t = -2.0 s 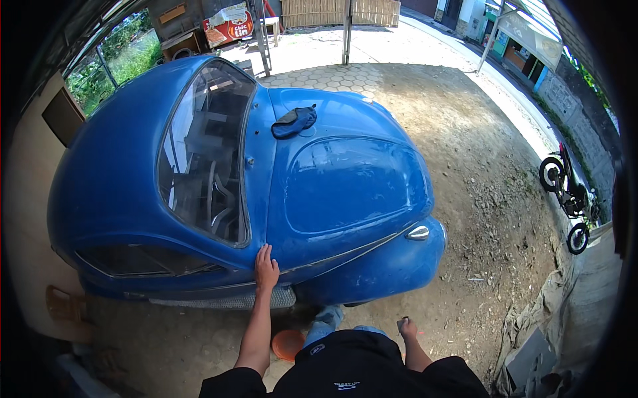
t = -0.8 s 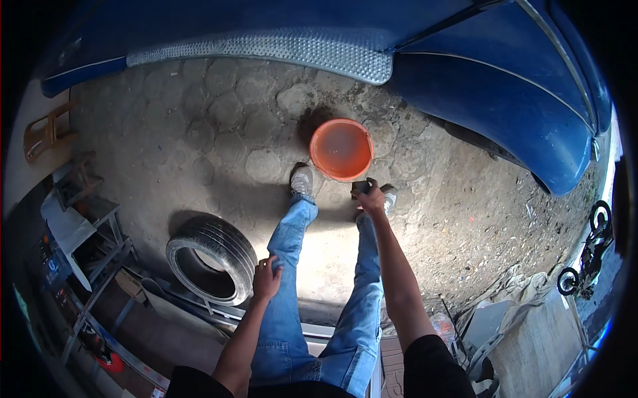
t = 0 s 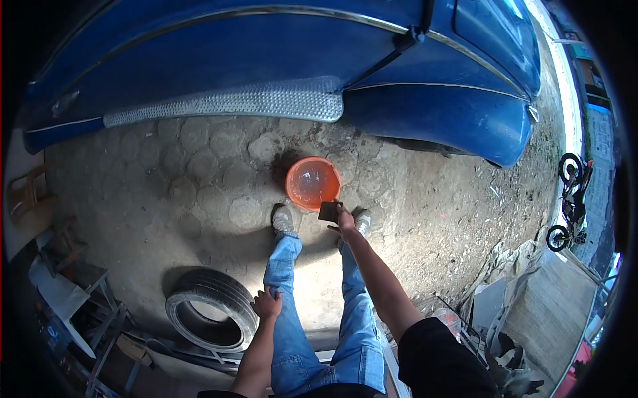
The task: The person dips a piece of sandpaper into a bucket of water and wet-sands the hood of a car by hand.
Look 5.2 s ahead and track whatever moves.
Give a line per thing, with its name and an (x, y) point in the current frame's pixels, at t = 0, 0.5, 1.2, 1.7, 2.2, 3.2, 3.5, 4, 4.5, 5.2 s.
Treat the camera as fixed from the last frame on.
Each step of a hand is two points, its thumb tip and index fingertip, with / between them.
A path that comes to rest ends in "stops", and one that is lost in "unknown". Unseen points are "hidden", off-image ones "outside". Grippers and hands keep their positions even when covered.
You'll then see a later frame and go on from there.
grey-brown sandpaper piece: (329, 211) (412, 250) (459, 231) (486, 27) outside outside outside outside outside outside
left hand: (278, 293)/(268, 286) (278, 240)/(275, 239) (329, 207)/(324, 209) (389, 88)/(388, 87) (429, 61)/(424, 57) outside outside outside outside outside
right hand: (337, 204)/(333, 198) (419, 253)/(418, 242) (462, 231)/(457, 228) (486, 49)/(487, 33) outside outside outside outside outside outside

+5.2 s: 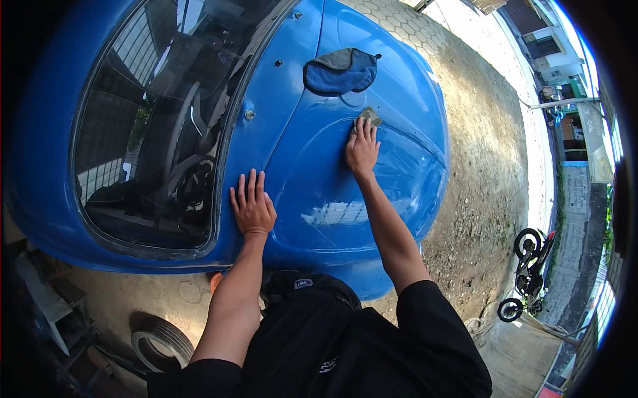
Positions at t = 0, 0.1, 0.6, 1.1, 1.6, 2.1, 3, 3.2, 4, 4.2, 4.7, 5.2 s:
grey-brown sandpaper piece: (369, 118) (321, 128) (285, 173) (278, 186) (373, 233) (387, 246) (390, 250) (350, 232) (400, 231) (339, 206) (391, 216) (350, 175)
left hand: (262, 195)/(259, 173) (260, 196)/(257, 173) (259, 192)/(256, 170) (256, 185)/(256, 168) (254, 182)/(253, 167) (307, 202)/(318, 186) (316, 204)/(328, 188) (309, 202)/(321, 185) (313, 205)/(326, 190) (307, 203)/(319, 188) (314, 189)/(327, 171) (317, 190)/(328, 174)
right hand: (348, 134)/(352, 118) (320, 154)/(319, 135) (287, 200)/(283, 178) (276, 217)/(272, 198) (356, 248)/(360, 234) (371, 251)/(381, 244) (377, 237)/(384, 243) (333, 233)/(352, 228) (384, 224)/(393, 221) (332, 227)/(339, 211) (378, 210)/(389, 209) (334, 196)/(342, 177)

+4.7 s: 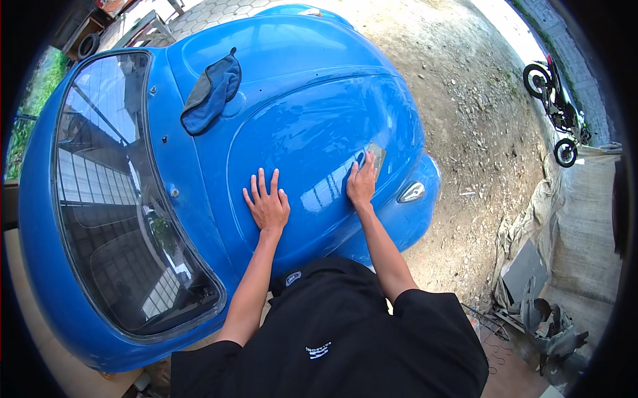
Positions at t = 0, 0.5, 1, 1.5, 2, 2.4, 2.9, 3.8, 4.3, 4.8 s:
grey-brown sandpaper piece: (374, 157) (298, 157) (294, 146) (292, 146) (305, 130) (300, 134) (325, 181) (311, 185) stops
left hand: (280, 191)/(276, 170) (282, 191)/(280, 172) (281, 190)/(275, 172) (285, 191)/(276, 173) (288, 192)/(279, 173) (287, 186)/(278, 167) (289, 177)/(296, 166) (303, 191)/(296, 175) stops
right hand: (356, 161)/(368, 152) (298, 185)/(293, 164) (296, 170)/(287, 151) (297, 156)/(291, 136) (313, 130)/(315, 111) (307, 151)/(296, 135) (346, 178)/(335, 167) (314, 194)/(316, 173) stops

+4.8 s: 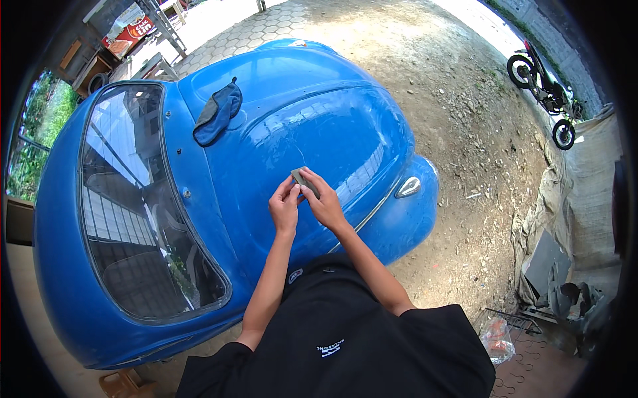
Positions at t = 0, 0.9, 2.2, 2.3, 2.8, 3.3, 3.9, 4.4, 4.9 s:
grey-brown sandpaper piece: (303, 181) (301, 181) (305, 208) (305, 210) (299, 197) (303, 183) (277, 175) (271, 203) (335, 110)
left hand: (295, 184)/(292, 174) (296, 185)/(295, 177) (296, 188)/(297, 188) (294, 187)/(295, 188) (294, 186)/(294, 186) (293, 177)/(296, 177) (247, 170)/(243, 155) (251, 168)/(245, 153) (253, 167)/(248, 152)
right hand: (305, 188)/(303, 171) (304, 189)/(301, 173) (304, 201)/(306, 201) (304, 202)/(307, 201) (304, 198)/(307, 195) (300, 193)/(298, 183) (287, 184)/(279, 169) (282, 212)/(269, 198) (329, 120)/(333, 110)

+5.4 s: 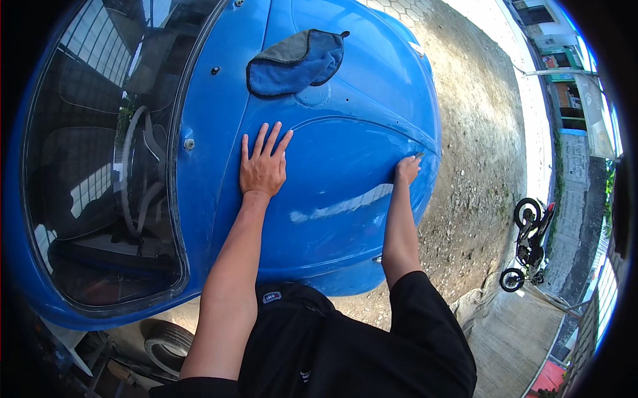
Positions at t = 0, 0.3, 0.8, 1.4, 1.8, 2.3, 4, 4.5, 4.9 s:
grey-brown sandpaper piece: (417, 157) (302, 159) (295, 135) (325, 123) (323, 124) (346, 119) (252, 208) (328, 244) (278, 245)
left hand: (282, 154)/(290, 131) (273, 156)/(281, 134) (274, 155)/(283, 134) (274, 158)/(282, 136) (275, 156)/(283, 134) (279, 154)/(286, 132) (228, 230)/(230, 211) (226, 222)/(228, 204) (223, 219)/(223, 202)
right hand: (405, 152)/(410, 151) (316, 170)/(313, 150) (310, 154)/(310, 136) (328, 139)/(327, 122) (337, 141)/(338, 125) (333, 136)/(338, 120) (257, 223)/(253, 206) (317, 252)/(326, 240) (278, 259)/(279, 246)

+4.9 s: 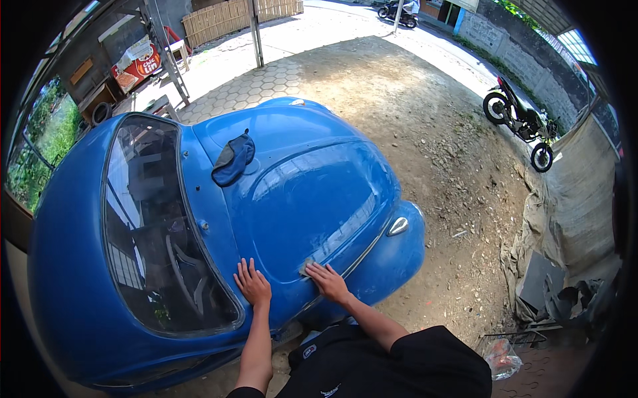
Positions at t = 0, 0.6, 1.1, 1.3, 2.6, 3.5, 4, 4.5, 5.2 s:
grey-brown sandpaper piece: (307, 269) (323, 261) (346, 237) (345, 235) (359, 167) (338, 152) (355, 149) (333, 175) (319, 251)
left hand: (257, 272)/(250, 259) (251, 270)/(244, 259) (292, 225)/(288, 207) (298, 216)/(296, 200) (301, 226)/(300, 209) unknown
right hand: (315, 280)/(308, 268) (331, 272)/(326, 259) (345, 250)/(347, 237) (342, 246)/(346, 234) (355, 176)/(353, 167) (342, 162)/(340, 155) (346, 154)/(346, 148) (335, 185)/(333, 175) (332, 260)/(319, 252)

